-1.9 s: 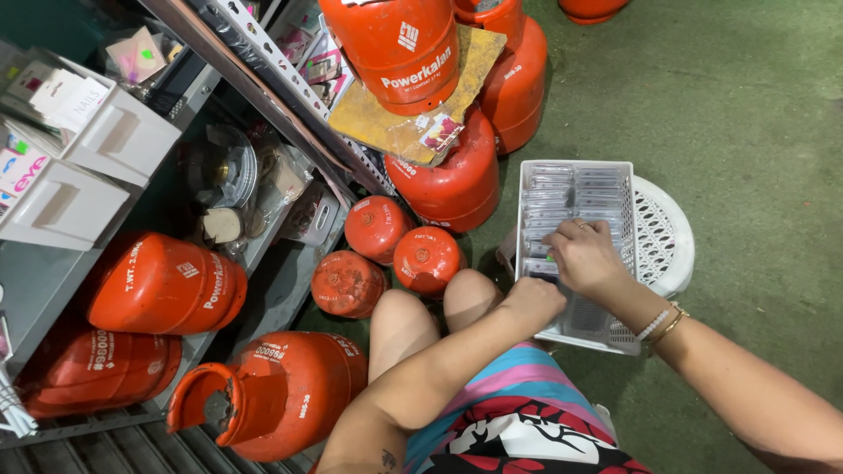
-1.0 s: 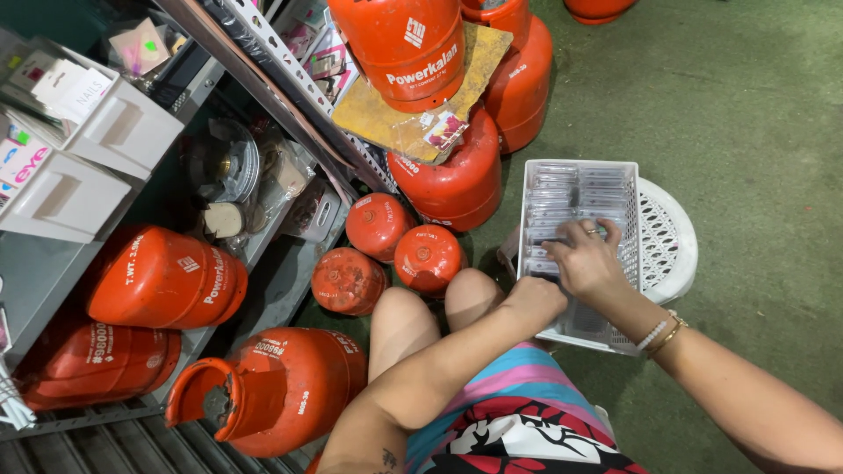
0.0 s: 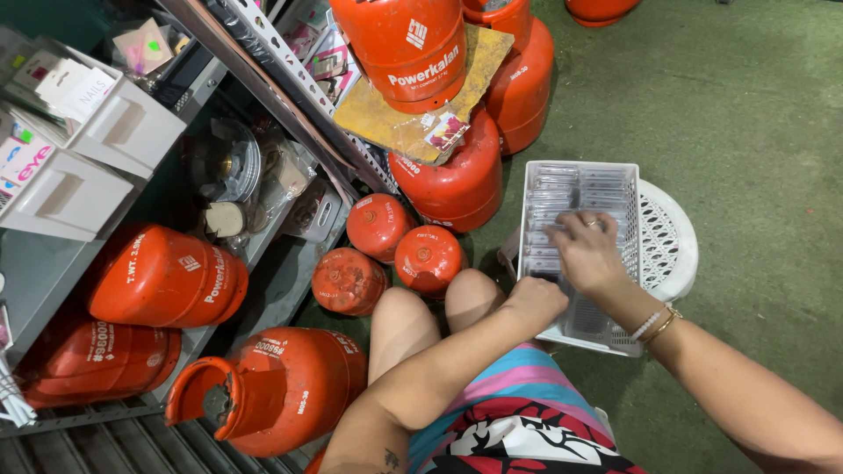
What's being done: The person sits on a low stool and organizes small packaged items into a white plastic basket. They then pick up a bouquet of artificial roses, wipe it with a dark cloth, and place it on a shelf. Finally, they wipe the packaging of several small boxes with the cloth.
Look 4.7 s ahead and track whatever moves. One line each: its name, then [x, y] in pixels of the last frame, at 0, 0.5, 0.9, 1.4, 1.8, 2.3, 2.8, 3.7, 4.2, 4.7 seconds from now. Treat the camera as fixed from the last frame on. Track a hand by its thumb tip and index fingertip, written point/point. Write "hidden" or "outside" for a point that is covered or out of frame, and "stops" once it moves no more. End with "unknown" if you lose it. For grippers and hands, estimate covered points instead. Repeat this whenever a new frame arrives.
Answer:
left hand: [551, 298]/[553, 308] [552, 299]/[554, 309] [552, 298]/[554, 308] [553, 298]/[555, 308] [552, 298]/[554, 308] [553, 302]/[553, 310] [553, 299]/[554, 306] [538, 265]/[526, 236] [558, 277]/[583, 241] [544, 266]/[486, 221]
right hand: [554, 239]/[550, 233] [552, 227]/[555, 228] [550, 226]/[549, 232] [552, 219]/[558, 219] [546, 219]/[550, 222] [543, 213]/[549, 207] [545, 213]/[547, 205] [615, 277]/[618, 225] [612, 311]/[622, 287] [621, 297]/[655, 250]

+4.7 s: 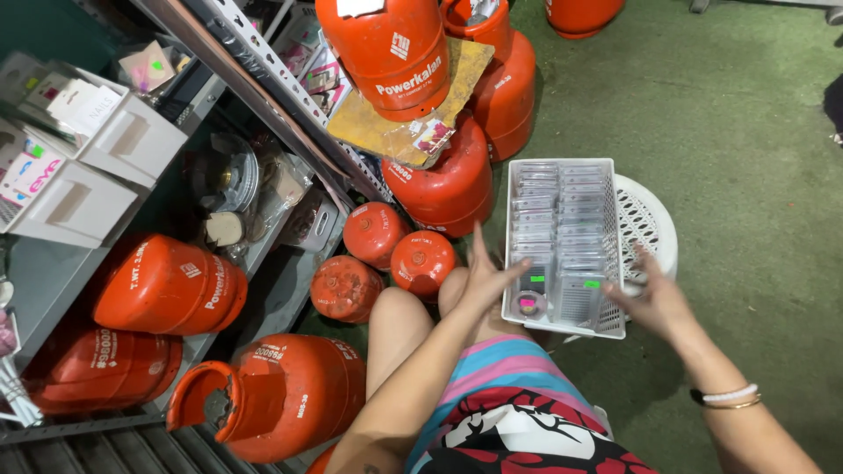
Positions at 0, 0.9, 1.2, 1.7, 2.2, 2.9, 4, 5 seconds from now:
white plastic basket of clear eyelash cases: [562, 245] [462, 260] [430, 273] [393, 253] [307, 259] outside outside [5, 269]
bouquet of plastic-wrapped artificial roses: [7, 332] [7, 332] [7, 332] [7, 332] [7, 332] [7, 332] [7, 332] outside
left hand: [529, 262]/[474, 222] [433, 353]/[411, 292] [410, 368]/[380, 308] [395, 341]/[356, 295] [310, 354]/[271, 320] outside outside outside
right hand: [605, 288]/[636, 243] [512, 298]/[520, 238] [423, 340]/[411, 339] [323, 245]/[294, 192] [236, 277]/[198, 237] [91, 222]/[49, 199] [90, 280]/[76, 258] [92, 278]/[80, 254]

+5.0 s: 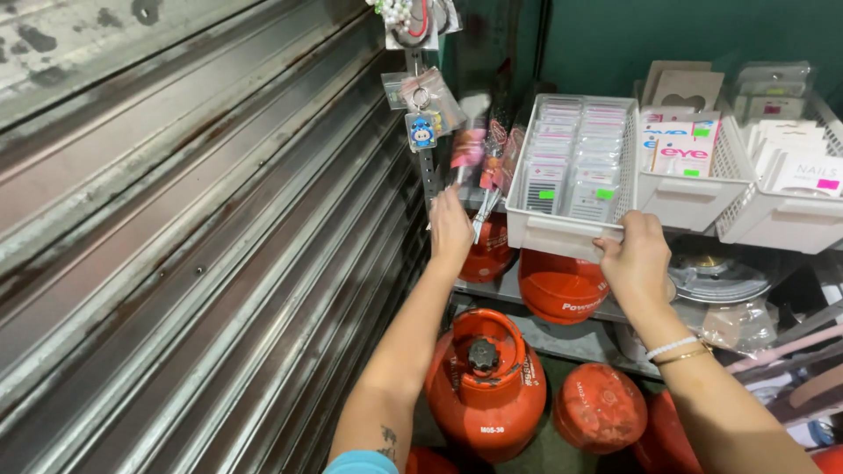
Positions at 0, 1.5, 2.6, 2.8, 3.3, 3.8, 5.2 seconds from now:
white plastic basket of clear eyelash cases: [574, 174] [577, 153] [566, 150] [558, 149] [553, 165] [553, 165] [567, 146]
dark purple cloth: outside outside outside outside outside outside [630, 309]
left hand: [456, 207]/[457, 186] [486, 211]/[475, 193] [463, 199]/[457, 179] [462, 196]/[461, 178] [492, 230]/[466, 189] [588, 240]/[525, 228] [555, 209]/[531, 201]
right hand: [598, 242]/[624, 228] [601, 206]/[622, 195] [588, 203]/[607, 193] [584, 202]/[597, 165] outside outside [646, 310]/[626, 298]

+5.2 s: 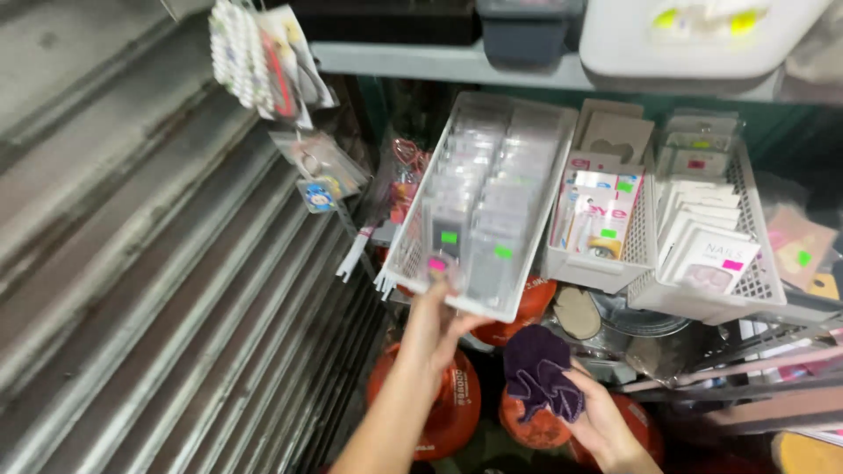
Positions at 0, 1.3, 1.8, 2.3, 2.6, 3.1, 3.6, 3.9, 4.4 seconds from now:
white plastic basket of clear eyelash cases: [483, 204] hidden hidden [376, 339] [387, 337] [380, 319] [381, 337] [414, 305] [497, 220]
dark purple cloth: [541, 371] [521, 169] [489, 199] [482, 203] [488, 217] [507, 295] [508, 332] [509, 356] [511, 400]
bouquet of plastic-wrapped artificial roses: [402, 184] [402, 184] [402, 184] [402, 184] [402, 184] [402, 184] [415, 152] [385, 116] [385, 116]
right hand: [560, 369]/[546, 349] [508, 172]/[514, 160] [467, 211]/[468, 191] [464, 212]/[453, 193] [465, 231]/[457, 214] [492, 308]/[470, 297] [469, 220]/[457, 194] [501, 297]/[505, 289] [524, 390]/[507, 363]

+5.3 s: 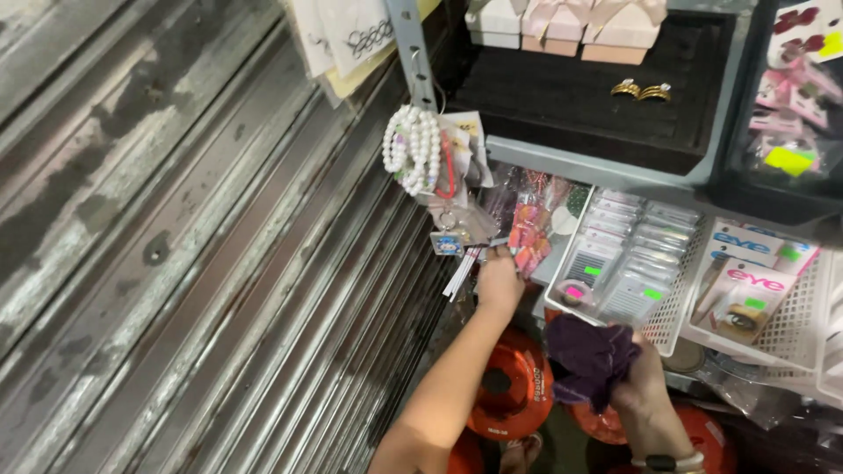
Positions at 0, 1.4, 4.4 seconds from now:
dark purple cloth: [589, 358] [599, 336] [522, 250]
bouquet of plastic-wrapped artificial roses: [524, 217] [508, 258] [404, 424]
left hand: [517, 276]/[502, 253] [468, 360]/[451, 334] outside
right hand: [615, 326]/[610, 330] [630, 300]/[604, 303] [490, 262]/[516, 228]

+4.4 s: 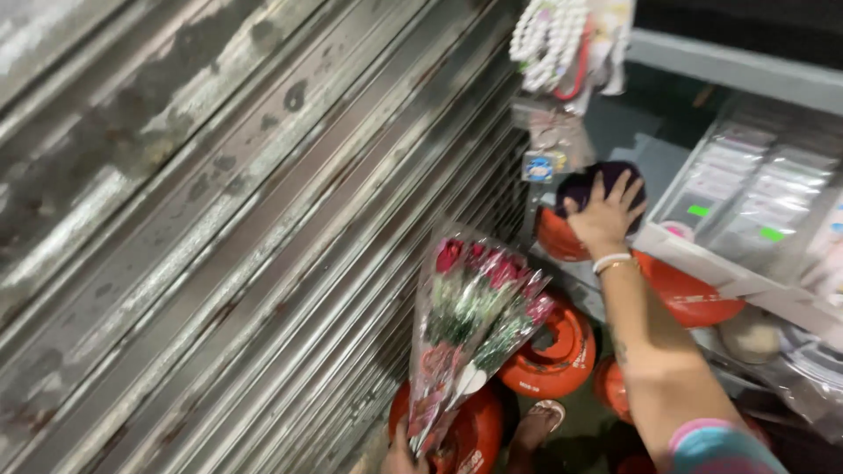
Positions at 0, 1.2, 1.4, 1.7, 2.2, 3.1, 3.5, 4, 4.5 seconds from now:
dark purple cloth: [602, 194] [514, 269] [438, 408] [511, 236] [569, 259] [498, 453] [629, 217] [561, 372] [693, 392]
bouquet of plastic-wrapped artificial roses: [464, 323] [492, 345] [511, 322] [511, 340] [497, 323] [495, 307] [469, 303] [487, 288] [548, 300]
left hand: [424, 452]/[407, 413] outside/[436, 445] outside/[437, 438] outside/[444, 450] outside/[442, 441] outside outside [465, 446]/[446, 420] [457, 440]/[427, 410]
right hand: [566, 201]/[600, 171] [490, 266]/[510, 300] [448, 421]/[419, 415] [541, 256]/[502, 226] [606, 296]/[573, 241] [501, 462]/[473, 472] [664, 253]/[647, 200] [562, 342]/[571, 335] [685, 361]/[719, 355]

